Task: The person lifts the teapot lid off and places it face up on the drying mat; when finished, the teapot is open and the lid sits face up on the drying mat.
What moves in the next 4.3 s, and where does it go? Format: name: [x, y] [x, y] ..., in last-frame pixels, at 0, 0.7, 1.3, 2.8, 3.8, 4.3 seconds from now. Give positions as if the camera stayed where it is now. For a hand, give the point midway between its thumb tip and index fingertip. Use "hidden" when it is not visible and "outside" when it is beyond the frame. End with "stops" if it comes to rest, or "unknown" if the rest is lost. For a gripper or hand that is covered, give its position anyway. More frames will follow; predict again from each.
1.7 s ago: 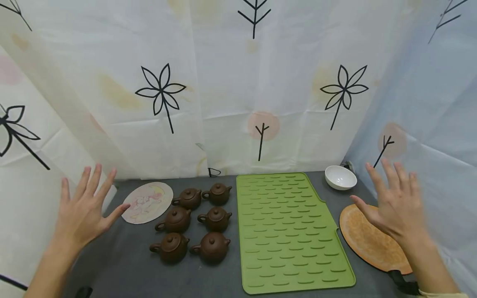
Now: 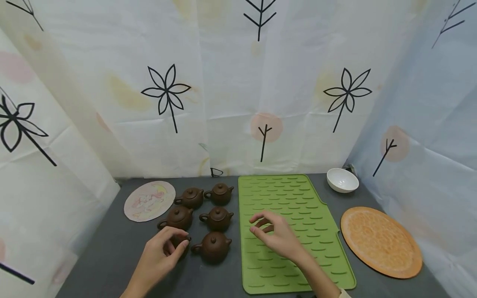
brown clay teapot lid: [214, 242] [214, 242] [212, 242] [247, 214] [253, 217] [252, 218]
left hand: [186, 242] [199, 247] stops
right hand: [248, 227] [213, 239] [210, 242] [249, 209] [251, 215] [251, 216]

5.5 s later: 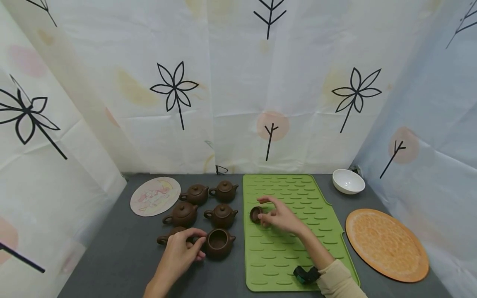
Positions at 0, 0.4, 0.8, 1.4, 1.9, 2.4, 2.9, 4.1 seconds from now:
brown clay teapot lid: [223, 211] [223, 211] [223, 211] [223, 211] [220, 211] [220, 211] [226, 207] [270, 199]
left hand: [206, 240] [207, 229] [208, 215] stops
right hand: [257, 209] [248, 206] [233, 205] [219, 208] [217, 210] [218, 210] [225, 206] [268, 199]

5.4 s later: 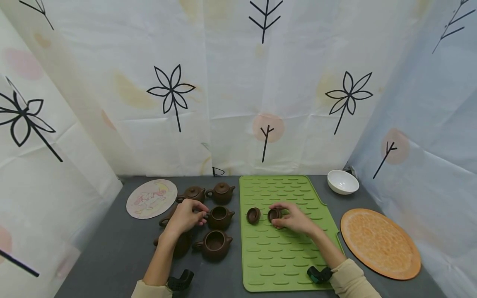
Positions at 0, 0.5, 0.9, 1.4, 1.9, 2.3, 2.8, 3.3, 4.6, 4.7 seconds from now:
brown clay teapot lid: [222, 188] [222, 188] [222, 188] [222, 188] [222, 188] [222, 188] [221, 188] [220, 187] [256, 181] [260, 182]
left hand: [205, 214] [205, 214] [204, 209] [209, 198] [212, 192] stops
right hand: [271, 216] [273, 212] [272, 204] [252, 191] [230, 184] [223, 183] [219, 185] [220, 184] [257, 180] [261, 179]

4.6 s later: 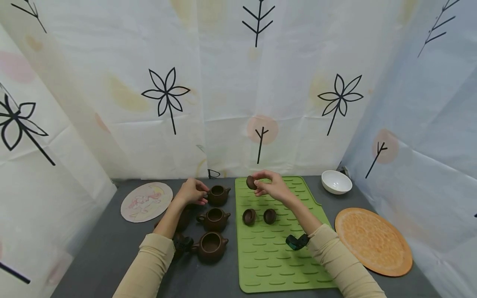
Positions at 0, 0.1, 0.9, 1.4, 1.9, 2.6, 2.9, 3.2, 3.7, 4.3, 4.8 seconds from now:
brown clay teapot lid: [251, 182] [255, 183] [285, 196] [290, 212] [288, 216] stops
left hand: [206, 194] [206, 194] [206, 194] [206, 194] [206, 194] [205, 193] [202, 191] [198, 189] [186, 187] [173, 200] [172, 200]
right hand: [253, 181] [256, 180] [282, 197] [289, 211] [287, 215] [284, 214] [287, 209] [283, 199] [251, 189] [213, 186] [193, 186]

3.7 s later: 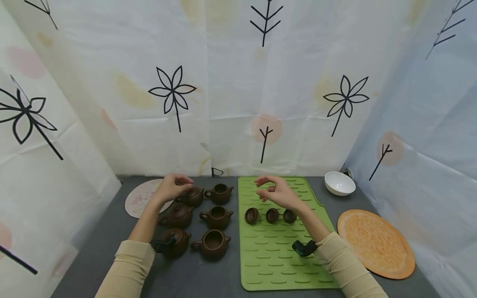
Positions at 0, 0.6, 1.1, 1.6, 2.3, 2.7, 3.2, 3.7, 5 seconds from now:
brown clay teapot lid: [193, 192] [193, 192] [193, 192] [193, 192] [190, 193] [192, 189] [204, 177] [233, 175] [289, 189]
left hand: [190, 185] [177, 197] stops
right hand: [255, 188] [217, 185] [198, 183] [190, 189] [188, 191] [190, 186] [204, 175] [234, 173] [287, 188]

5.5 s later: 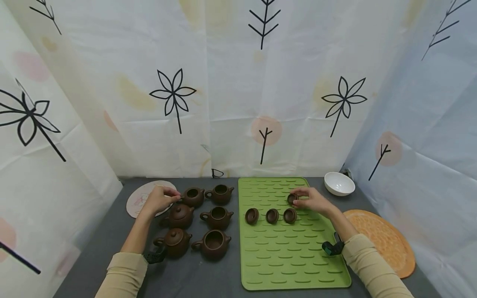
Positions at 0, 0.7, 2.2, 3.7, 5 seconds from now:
left hand: [178, 198] [177, 198] [168, 208] [164, 219] [164, 219]
right hand: [291, 198] [291, 200] [268, 185] [182, 203] [176, 209]

